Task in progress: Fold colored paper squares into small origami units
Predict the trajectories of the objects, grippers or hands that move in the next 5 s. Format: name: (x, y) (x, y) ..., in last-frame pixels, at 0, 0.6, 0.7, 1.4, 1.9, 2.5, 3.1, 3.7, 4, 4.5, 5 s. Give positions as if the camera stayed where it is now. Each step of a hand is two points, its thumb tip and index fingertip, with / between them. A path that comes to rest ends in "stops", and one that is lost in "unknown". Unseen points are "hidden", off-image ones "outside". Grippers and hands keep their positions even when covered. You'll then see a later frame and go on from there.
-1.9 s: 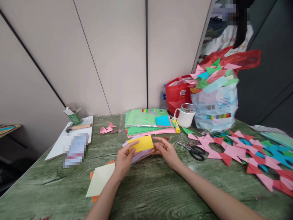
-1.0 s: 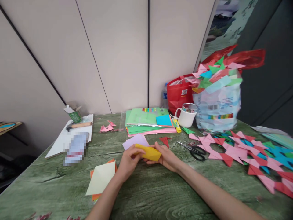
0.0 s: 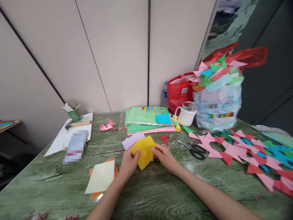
left hand: (143, 150)/(143, 144) (139, 151)/(140, 147) (140, 151)/(141, 148) (146, 162)/(147, 143) (145, 153)/(148, 151) (146, 153)/(142, 139) (144, 151)/(141, 145) (145, 151)/(144, 146) (144, 150)/(144, 146) stops
right hand: (151, 149)/(146, 148) (150, 159)/(146, 155) (148, 164)/(146, 159) (151, 151)/(150, 150) (150, 154)/(148, 151) (151, 152)/(149, 142) (151, 152)/(148, 146) stops

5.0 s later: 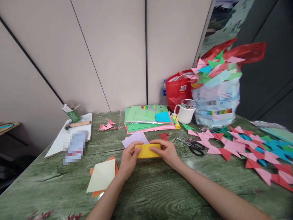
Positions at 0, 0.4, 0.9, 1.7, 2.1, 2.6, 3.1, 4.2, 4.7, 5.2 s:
left hand: (143, 148)/(143, 142) (142, 147)/(143, 143) (143, 149)/(146, 147) (149, 154)/(146, 145) (151, 157)/(150, 153) (149, 155)/(151, 153) (147, 152)/(145, 140) (147, 153)/(151, 149) stops

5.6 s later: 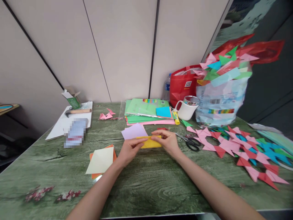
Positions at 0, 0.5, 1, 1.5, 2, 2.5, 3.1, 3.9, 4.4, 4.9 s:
yellow paper square: (149, 142) (148, 139) (148, 139) (147, 139) (144, 138) (142, 136) (146, 139) (144, 137) (143, 137) (142, 135)
left hand: (145, 144)/(149, 140) (142, 142)/(145, 137) (142, 142)/(144, 136) (145, 145)/(144, 135) (144, 143)/(142, 133) (142, 141)/(140, 131) (145, 146)/(146, 133) (141, 143)/(141, 131) (139, 144)/(141, 131) (138, 142)/(139, 129)
right hand: (151, 138)/(151, 135) (148, 146)/(152, 125) (148, 145)/(149, 128) (147, 145)/(150, 130) (149, 146)/(151, 129) (150, 141)/(150, 128) (146, 147)/(150, 127) (148, 144)/(149, 129) (149, 142)/(150, 129) (152, 139)/(152, 128)

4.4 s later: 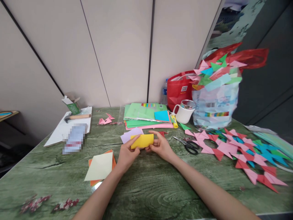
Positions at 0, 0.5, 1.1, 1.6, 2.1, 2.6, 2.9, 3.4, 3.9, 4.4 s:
yellow paper square: (142, 141) (142, 139) (142, 139) (144, 142) (145, 141) (140, 151) (145, 147) (145, 139) (146, 138) (142, 139)
left hand: (138, 148)/(140, 135) (137, 146)/(138, 133) (137, 146)/(136, 128) (138, 147)/(137, 130) (138, 144)/(134, 128) (134, 142)/(134, 132) (134, 143)/(133, 130) (144, 153)/(151, 144) (143, 150)/(149, 146) (142, 146)/(131, 127)
right hand: (149, 147)/(149, 133) (151, 143)/(151, 132) (156, 132)/(150, 134) (153, 135)/(148, 138) (159, 132)/(150, 140) (145, 157)/(140, 143) (146, 144)/(145, 142) (148, 143)/(148, 136) (149, 142)/(148, 140) (144, 152)/(142, 145)

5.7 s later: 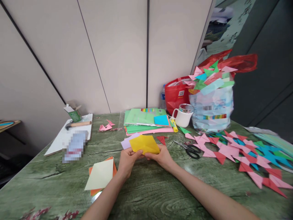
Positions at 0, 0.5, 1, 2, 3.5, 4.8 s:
left hand: (144, 151)/(144, 147) (144, 152)/(144, 148) (145, 151)/(145, 149) (143, 150)/(144, 148) (144, 150)/(145, 147) (139, 148)/(138, 141)
right hand: (145, 155)/(147, 154) (145, 154)/(147, 149) (145, 154)/(148, 150) (147, 154)/(148, 149) (146, 151)/(147, 148) (149, 151)/(144, 149)

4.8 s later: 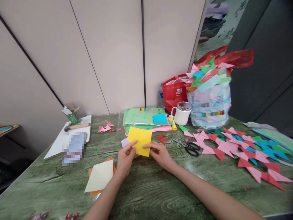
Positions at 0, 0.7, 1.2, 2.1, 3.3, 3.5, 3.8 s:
left hand: (138, 148)/(137, 141) (144, 152)/(143, 143) (146, 153)/(143, 143) (148, 155)/(147, 150) (148, 156)/(147, 148) (147, 156)/(146, 147) (146, 154)/(144, 145)
right hand: (148, 150)/(142, 149) (146, 151)/(152, 142) (146, 151)/(155, 132) (146, 151)/(151, 138) (146, 151)/(148, 140) (147, 151)/(148, 140) (149, 147)/(150, 142)

